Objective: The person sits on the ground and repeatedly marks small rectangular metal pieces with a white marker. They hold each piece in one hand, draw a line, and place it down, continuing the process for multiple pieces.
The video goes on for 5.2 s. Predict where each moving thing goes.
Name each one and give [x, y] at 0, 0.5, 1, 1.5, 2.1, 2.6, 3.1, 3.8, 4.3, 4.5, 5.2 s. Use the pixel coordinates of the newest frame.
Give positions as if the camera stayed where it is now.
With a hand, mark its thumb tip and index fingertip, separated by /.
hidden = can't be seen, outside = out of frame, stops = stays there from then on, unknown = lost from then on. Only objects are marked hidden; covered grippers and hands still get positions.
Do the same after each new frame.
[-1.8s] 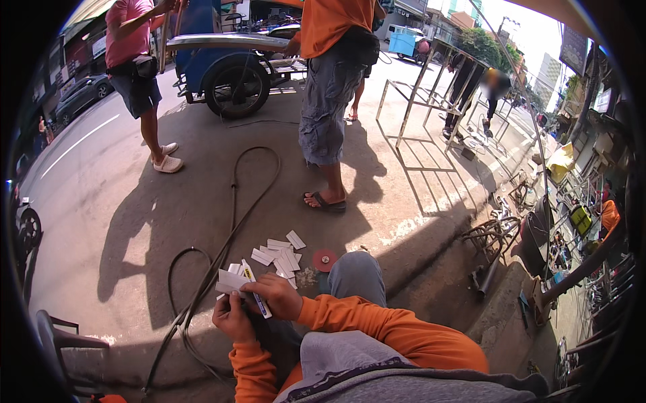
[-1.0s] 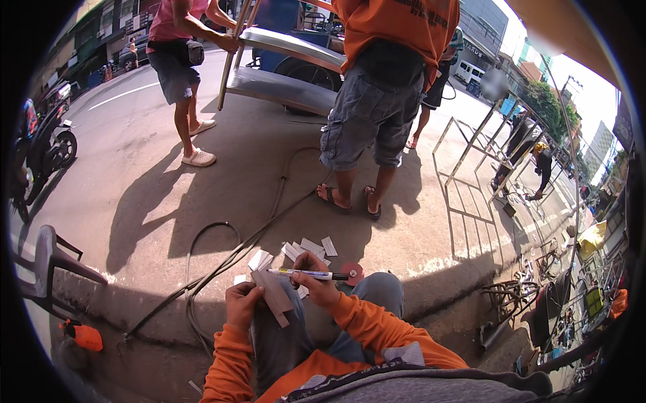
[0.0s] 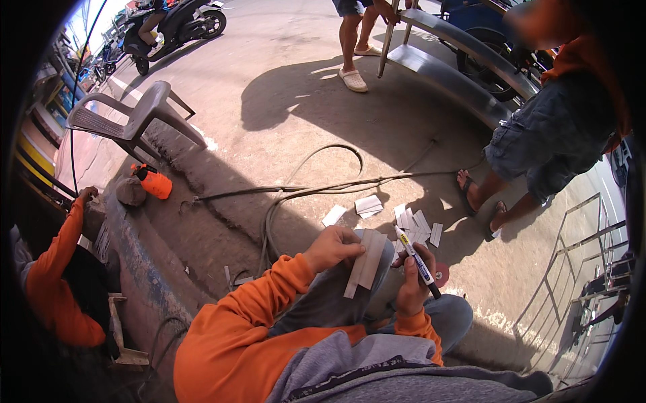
white marker with black cap: [418, 261] [404, 262] [408, 268] [404, 263] [403, 262] [392, 264] [393, 260] [403, 305] [409, 261] [432, 248] [383, 231]
long narrow metal strip: [358, 264] [339, 257] [346, 257] [345, 262] [349, 262] [344, 259] [346, 260] [344, 257] [356, 255] [338, 239] [292, 244]
small rectangular metal plate: [372, 260] [354, 253] [361, 253] [359, 255] [361, 258] [359, 255] [360, 257] [358, 251] [377, 249] [405, 234] [399, 231]
left hand: [363, 248]/[363, 249] [342, 241]/[343, 242] [349, 241]/[348, 243] [348, 244]/[348, 247] [351, 245]/[351, 247] [345, 243]/[346, 244] [348, 244]/[347, 246] [345, 240]/[345, 241] [352, 235]/[359, 239] [329, 217]/[339, 218] [280, 230]/[283, 214]
right hand: [408, 259]/[413, 244] [389, 262]/[398, 245] [399, 266]/[401, 249] [399, 262]/[398, 251] [400, 264]/[399, 253] [380, 260]/[385, 252] [383, 254]/[384, 249] [398, 304]/[401, 291] [382, 257]/[404, 235] [409, 242]/[429, 229] [383, 230]/[388, 224]

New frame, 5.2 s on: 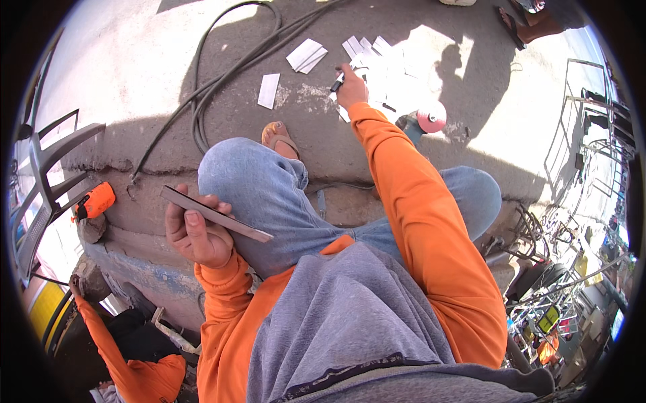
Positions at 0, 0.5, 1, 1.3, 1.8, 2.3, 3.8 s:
white marker with black cap: [340, 80] [329, 42] [362, 37] [406, 41] [389, 79] [369, 91] [316, 146]
long narrow metal strip: [217, 215] [221, 211] [224, 198] [282, 161] [300, 174] [294, 185] [271, 180]
small rectangular metal plate: [305, 54] [300, 57] [310, 57] [357, 70] [309, 220] [294, 217] [246, 235]
left hand: [189, 214]/[179, 185] [202, 214]/[206, 190] [204, 196]/[203, 174] [262, 148]/[264, 126] [282, 159]/[284, 143] [275, 163]/[284, 147] [250, 177]/[263, 160]
right hand: [340, 78]/[343, 69] [303, 71]/[317, 48] [327, 47]/[352, 29] [365, 42]/[397, 23] [306, 136]/[339, 83] [293, 151]/[323, 94] [271, 195]/[288, 189]

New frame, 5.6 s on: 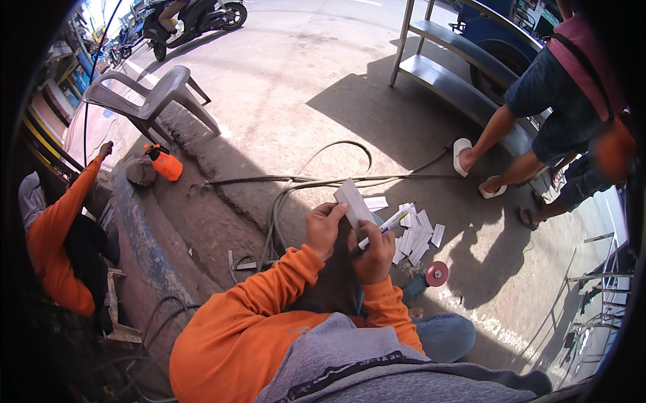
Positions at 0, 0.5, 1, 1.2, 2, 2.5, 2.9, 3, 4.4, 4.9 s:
white marker with black cap: [386, 226] [390, 227] [416, 230] [424, 229] [427, 230] [415, 232] [391, 228] [387, 232] [390, 242] [388, 239]
long narrow metal strip: [349, 215] [351, 218] [374, 236] [380, 231] [388, 231] [373, 237] [353, 216] [349, 218] [344, 223] [344, 223]
small rectangular metal plate: [358, 206] [360, 207] [388, 221] [397, 216] [399, 223] [386, 223] [361, 211] [357, 211] [354, 219] [355, 217]
left hand: [343, 205]/[347, 209] [346, 205]/[349, 209] [377, 218]/[378, 219] [386, 214]/[386, 213] [378, 232]/[388, 215] [368, 223]/[377, 217] [348, 208]/[352, 204] [345, 215]/[347, 211] [335, 228]/[343, 222] [341, 221]/[343, 219]
right hand: [356, 234]/[363, 227] [360, 232]/[377, 223] [381, 227]/[406, 220] [387, 226]/[416, 218] [398, 223]/[416, 224] [379, 229]/[402, 224] [356, 234]/[371, 225] [352, 237]/[365, 232] [356, 243]/[363, 243] [353, 243]/[363, 242]

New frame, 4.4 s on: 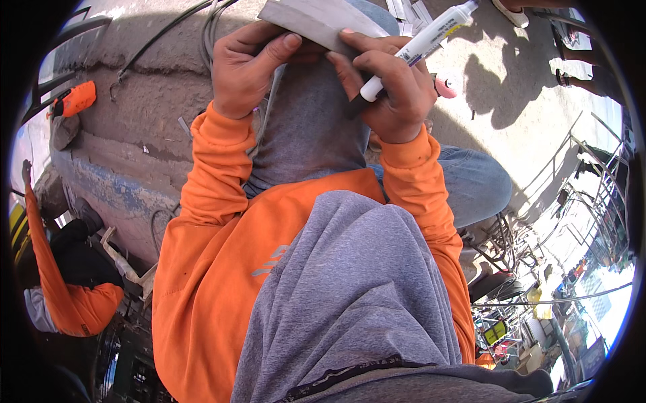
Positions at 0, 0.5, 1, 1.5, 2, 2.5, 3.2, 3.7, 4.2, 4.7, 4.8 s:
white marker with black cap: [412, 54] [406, 48] [445, 61] [431, 69] [397, 72] [397, 92] [455, 61] [427, 51] outside [390, 2] [404, 13]
long narrow metal strip: [308, 27] [307, 27] [327, 20] [318, 64] [325, 66] [325, 66] [358, 55] [242, 43] [246, 55] [212, 52] [225, 42]
small rectangular metal plate: [327, 17] [328, 13] [334, 2] [340, 49] [348, 52] [347, 50] [400, 39] [418, 46] hidden hidden hidden
small rectangular metal plate: outside outside outside outside outside outside outside outside outside outside [380, 7]
left hand: [292, 41]/[304, 25] [300, 26]/[304, 22] [289, 4]/[294, 2] [310, 36]/[313, 32] [318, 43]/[318, 41] [319, 44]/[317, 43] [334, 27]/[344, 16] [221, 23]/[186, 3] [227, 33]/[178, 13] [209, 29]/[187, 11] [219, 21]/[201, 7]
right hand: [340, 58]/[357, 59] [335, 58]/[357, 57] [367, 63]/[408, 49] [484, 127]/[438, 27] [383, 70]/[386, 50] [386, 91]/[386, 73] [418, 53]/[447, 32] [423, 51]/[432, 48] outside [359, 8]/[373, 3] [368, 14]/[381, 9]

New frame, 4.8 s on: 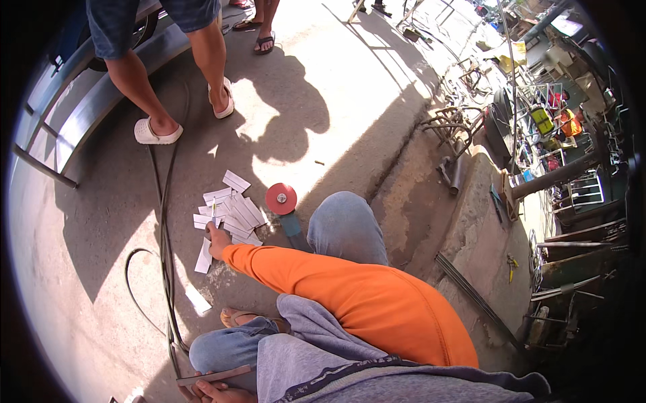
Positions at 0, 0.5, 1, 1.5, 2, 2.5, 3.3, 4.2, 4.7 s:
white marker with black cap: [214, 213] [200, 189] [220, 228] [217, 276] [221, 292] [241, 327] [252, 321] [251, 326] [253, 327]
long narrow metal strip: [213, 377] [217, 329] [229, 337] [234, 344] [260, 344] [231, 358] stops
small rectangular metal plate: [205, 255] [253, 257] [269, 301] [272, 348] [271, 365] outside outside outside outside
left hand: [198, 378]/[183, 379] [196, 333]/[183, 325] [206, 335]/[199, 320] [213, 348]/[207, 334] [230, 344]/[233, 339] [223, 359]/[225, 356] [229, 356]/[223, 347] stops
right hand: [212, 245]/[209, 232] [216, 224]/[206, 207] [224, 277]/[215, 248] [229, 325]/[212, 300] [247, 349]/[225, 318] [250, 357]/[242, 355] [249, 348]/[251, 349] stops

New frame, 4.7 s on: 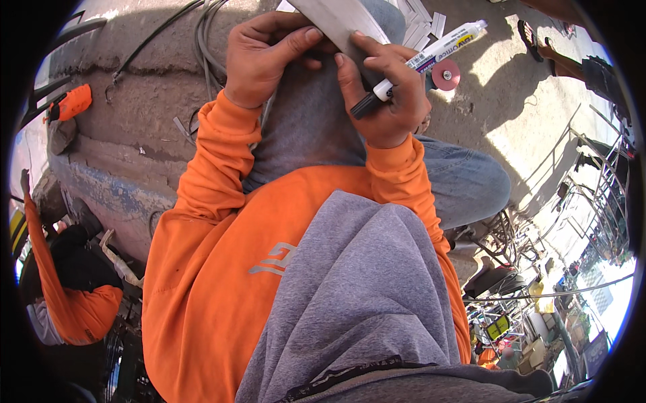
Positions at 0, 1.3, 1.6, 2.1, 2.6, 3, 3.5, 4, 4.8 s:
white marker with black cap: [419, 64] [419, 62] [417, 62] [425, 76] [430, 51] [414, 47] [411, 75] [430, 91] [423, 55]
long narrow metal strip: [332, 32] [324, 27] [322, 25] [330, 33] [332, 44] [333, 45] [332, 45] [334, 45] [343, 48]
small rectangular metal plate: [346, 18] [344, 17] [345, 17] [350, 19] [354, 31] [356, 32] [355, 31] [357, 30] [368, 37]
left hand: [311, 33]/[320, 19] [272, 11]/[310, 13] [308, 20]/[313, 20] [314, 15]/[316, 16] [327, 19]/[322, 22] [329, 21]/[322, 23] [328, 22]/[323, 23] [331, 21]/[323, 24] [341, 25]/[334, 25]
right hand: [344, 59]/[371, 58] [341, 59]/[369, 60] [341, 61]/[362, 62] [354, 77]/[381, 75] [433, 61]/[432, 33] [408, 45]/[412, 25] [403, 77]/[406, 60] [427, 95]/[431, 76] [412, 51]/[414, 37]

